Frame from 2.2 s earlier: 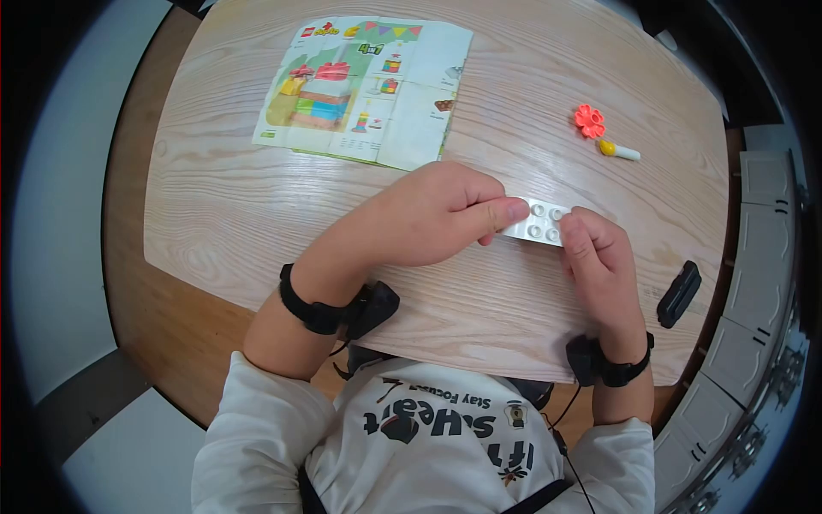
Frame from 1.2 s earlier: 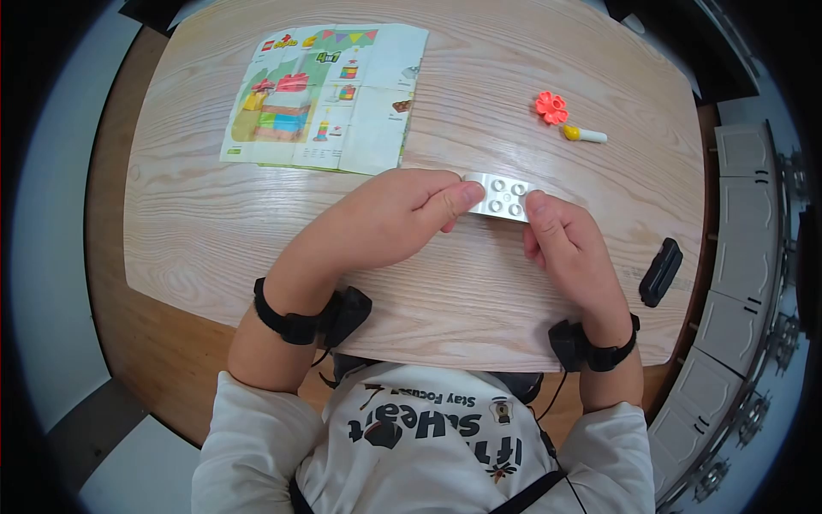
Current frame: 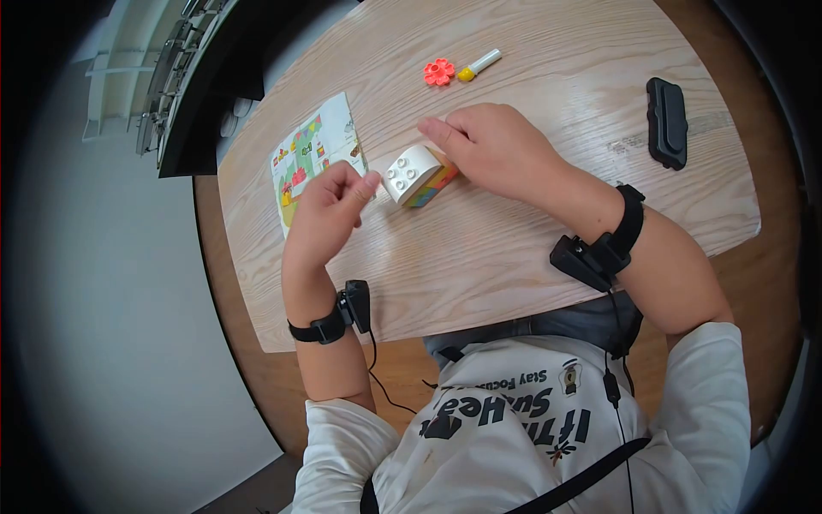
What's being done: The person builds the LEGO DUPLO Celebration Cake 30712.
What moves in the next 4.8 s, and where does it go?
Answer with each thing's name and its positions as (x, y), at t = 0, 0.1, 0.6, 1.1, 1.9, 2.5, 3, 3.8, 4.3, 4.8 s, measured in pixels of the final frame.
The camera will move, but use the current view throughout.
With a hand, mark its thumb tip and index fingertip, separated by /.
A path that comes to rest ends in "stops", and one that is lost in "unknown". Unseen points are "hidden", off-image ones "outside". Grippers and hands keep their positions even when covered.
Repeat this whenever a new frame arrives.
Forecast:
coral flower piece: (438, 72) (438, 72) (441, 74) (366, 83) (404, 181) (408, 180) (407, 184) (415, 172) stops
left hand: (374, 173)/(362, 199) (357, 144)/(343, 170) (449, 75)/(419, 52) (374, 88)/(376, 66) (402, 206)/(380, 168) (404, 205)/(378, 168) (414, 210)/(383, 175) (407, 203)/(390, 160) (406, 201)/(388, 155) (407, 202)/(388, 153)
right hand: (420, 128)/(463, 156) (429, 116)/(465, 147) (450, 161)/(463, 169) (450, 153)/(460, 157) (418, 193)/(392, 150) (428, 196)/(390, 162) (423, 194)/(389, 169) (422, 195)/(401, 158) (422, 192)/(400, 162) (426, 192)/(401, 165)

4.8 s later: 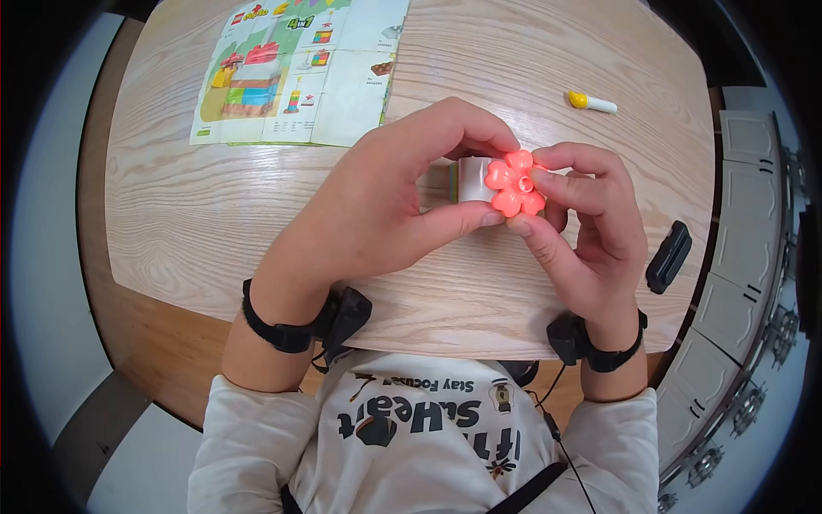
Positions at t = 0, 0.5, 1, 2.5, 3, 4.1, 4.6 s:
multicolored DUPLO cake stack with white top: (475, 180) (476, 179) (474, 179) (500, 204) (499, 205) (497, 202) (505, 199)
left hand: (481, 218)/(510, 144) (487, 225)/(502, 145) (491, 218)/(502, 153) (487, 197)/(490, 156) (488, 198)/(485, 160) (483, 188)/(480, 159) (487, 193)/(489, 141)
right hand: (512, 222)/(529, 180) (545, 188)/(547, 167) (545, 190)/(539, 164) (533, 196)/(544, 154) (536, 198)/(544, 160) (528, 204)/(550, 170) (532, 199)/(545, 149)

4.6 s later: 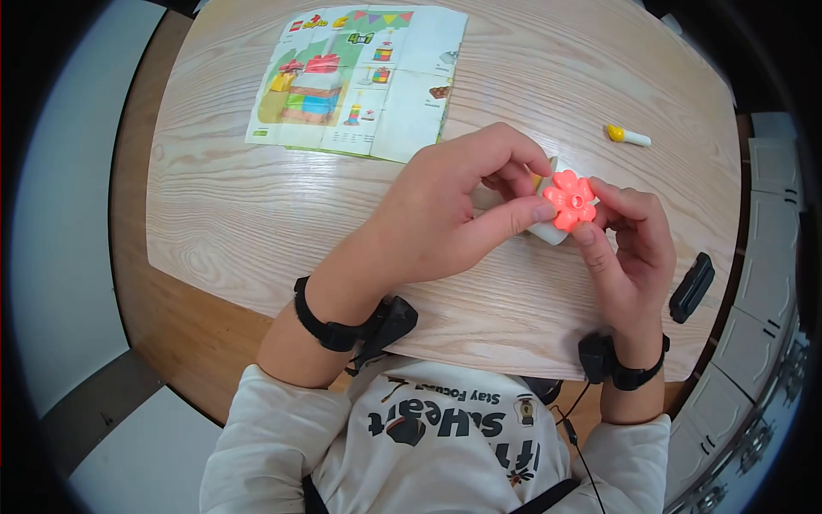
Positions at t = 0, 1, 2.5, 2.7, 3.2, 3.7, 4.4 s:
multicolored DUPLO cake stack with white top: (548, 225) (548, 219) (530, 241) (526, 235) (529, 203) (546, 163) (561, 169)
coral flower piece: (569, 200) (576, 205) (586, 225) (582, 224) (586, 218) (535, 157) (573, 145)
white toy candle with yellow flame: (628, 136) (604, 157) (630, 213) (626, 213) (642, 231) (520, 134) (585, 116)
left hand: (536, 219)/(540, 173) (546, 249)/(581, 161) (550, 244)/(567, 205) (548, 240)/(563, 203) (535, 242)/(557, 182) (513, 193)/(516, 133) (534, 188)/(532, 129)
right hand: (573, 227)/(587, 182) (598, 192)/(603, 170) (631, 202)/(621, 201) (625, 207)/(617, 204) (600, 238)/(616, 203) (582, 217)/(605, 158) (579, 194)/(587, 154)

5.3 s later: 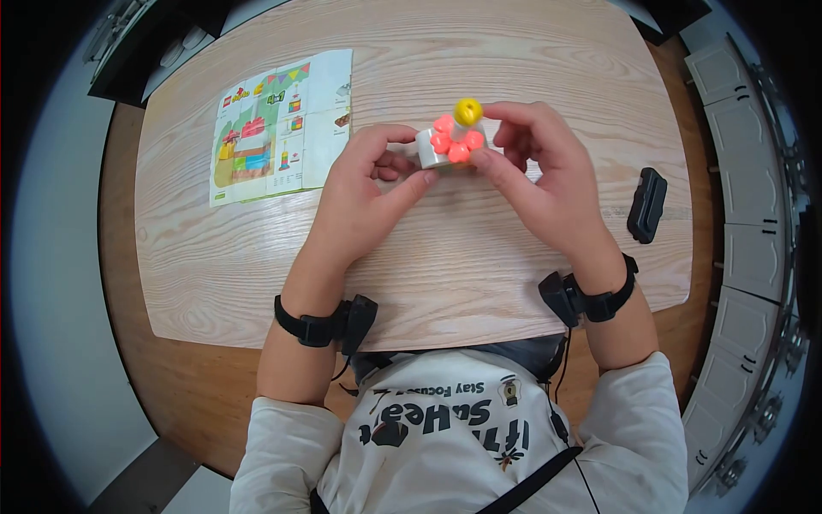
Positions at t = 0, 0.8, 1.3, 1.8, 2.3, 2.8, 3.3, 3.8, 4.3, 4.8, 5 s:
multicolored DUPLO cake stack with white top: (439, 150) (457, 172) (456, 171) (456, 171) (456, 171) (451, 163) (446, 157) stops
coral flower piece: (457, 140) (477, 167) (475, 164) (475, 166) (475, 165) (471, 158) (465, 149) stops
white toy candle with yellow flame: (464, 122) (497, 152) (499, 153) (495, 150) (496, 151) (490, 143) (477, 131) stops
left hand: (428, 179)/(415, 139) (447, 204)/(444, 159) (445, 203)/(442, 159) (447, 204)/(441, 160) (447, 203)/(441, 161) (441, 195)/(434, 154) (435, 188)/(426, 147) stops
right hand: (476, 160)/(483, 114) (487, 168)/(480, 140) (477, 172)/(489, 145) (482, 169)/(490, 149) (479, 170)/(491, 153) (477, 168)/(488, 141) (480, 162)/(483, 133) stops

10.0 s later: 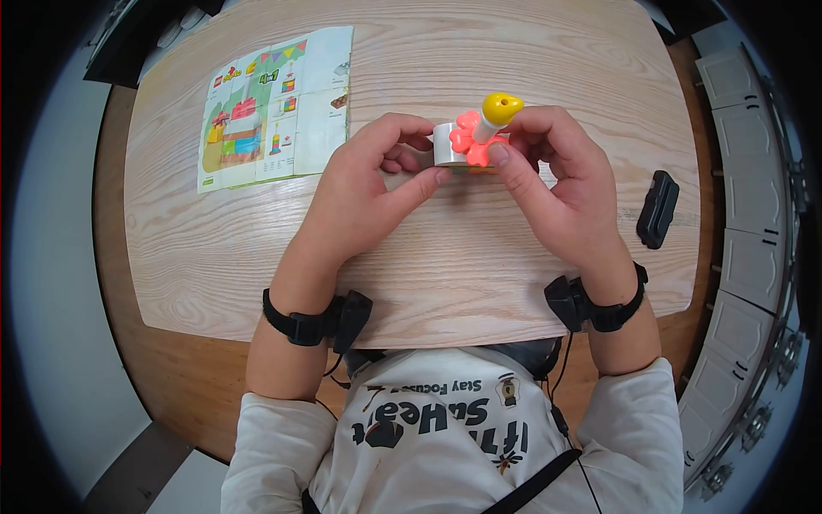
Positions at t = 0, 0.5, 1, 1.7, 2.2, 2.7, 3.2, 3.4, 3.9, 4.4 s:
coral flower piece: (477, 139) (477, 138) (477, 138) (476, 138) (479, 138) (476, 136) (473, 138) (473, 138) (473, 138) (491, 176)
white toy candle with yellow flame: (493, 120) (493, 119) (492, 120) (491, 120) (500, 121) (498, 120) (493, 120) (493, 120) (493, 120) (502, 154)
right hand: (494, 151)/(492, 127) (492, 150)/(492, 127) (492, 150)/(492, 127) (493, 151)/(490, 127) (503, 145)/(498, 115) (498, 155)/(500, 101) (542, 147)/(546, 94) (552, 150)/(557, 97) (724, 148)/(703, 113) (506, 209)/(512, 132)

